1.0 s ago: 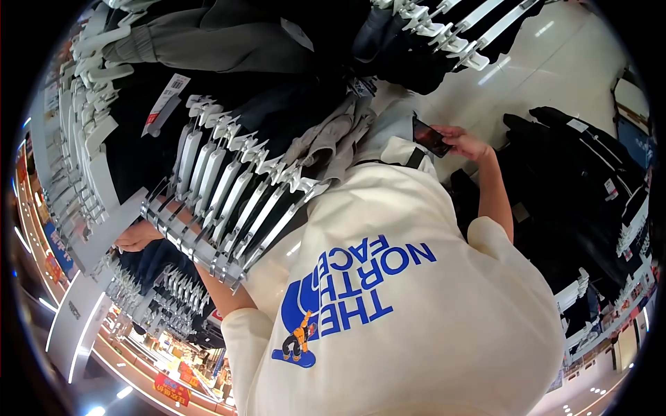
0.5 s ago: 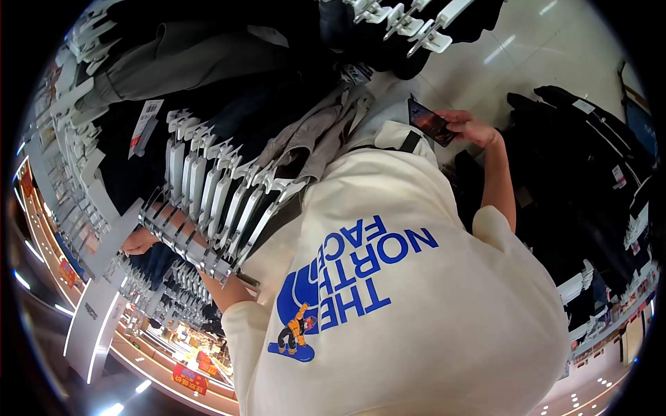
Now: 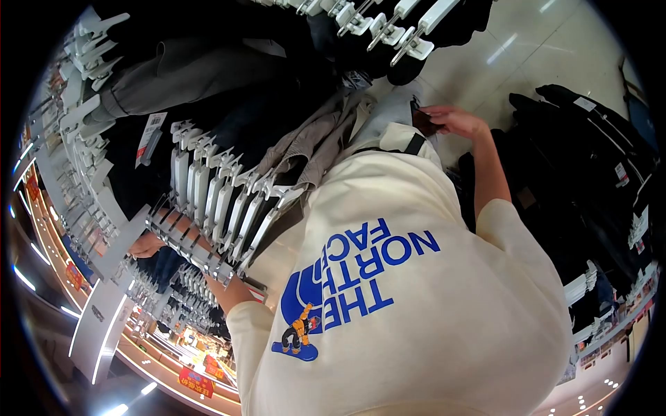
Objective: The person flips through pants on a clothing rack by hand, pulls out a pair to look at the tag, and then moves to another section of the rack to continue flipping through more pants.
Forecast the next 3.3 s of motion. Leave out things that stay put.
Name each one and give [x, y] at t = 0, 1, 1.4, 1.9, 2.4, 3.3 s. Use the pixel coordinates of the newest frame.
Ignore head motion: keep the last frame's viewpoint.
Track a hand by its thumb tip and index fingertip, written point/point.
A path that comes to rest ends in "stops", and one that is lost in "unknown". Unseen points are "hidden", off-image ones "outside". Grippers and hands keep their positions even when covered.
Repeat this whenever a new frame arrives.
right hand: [432, 119]/[419, 110] [528, 24]/[524, 18] unknown

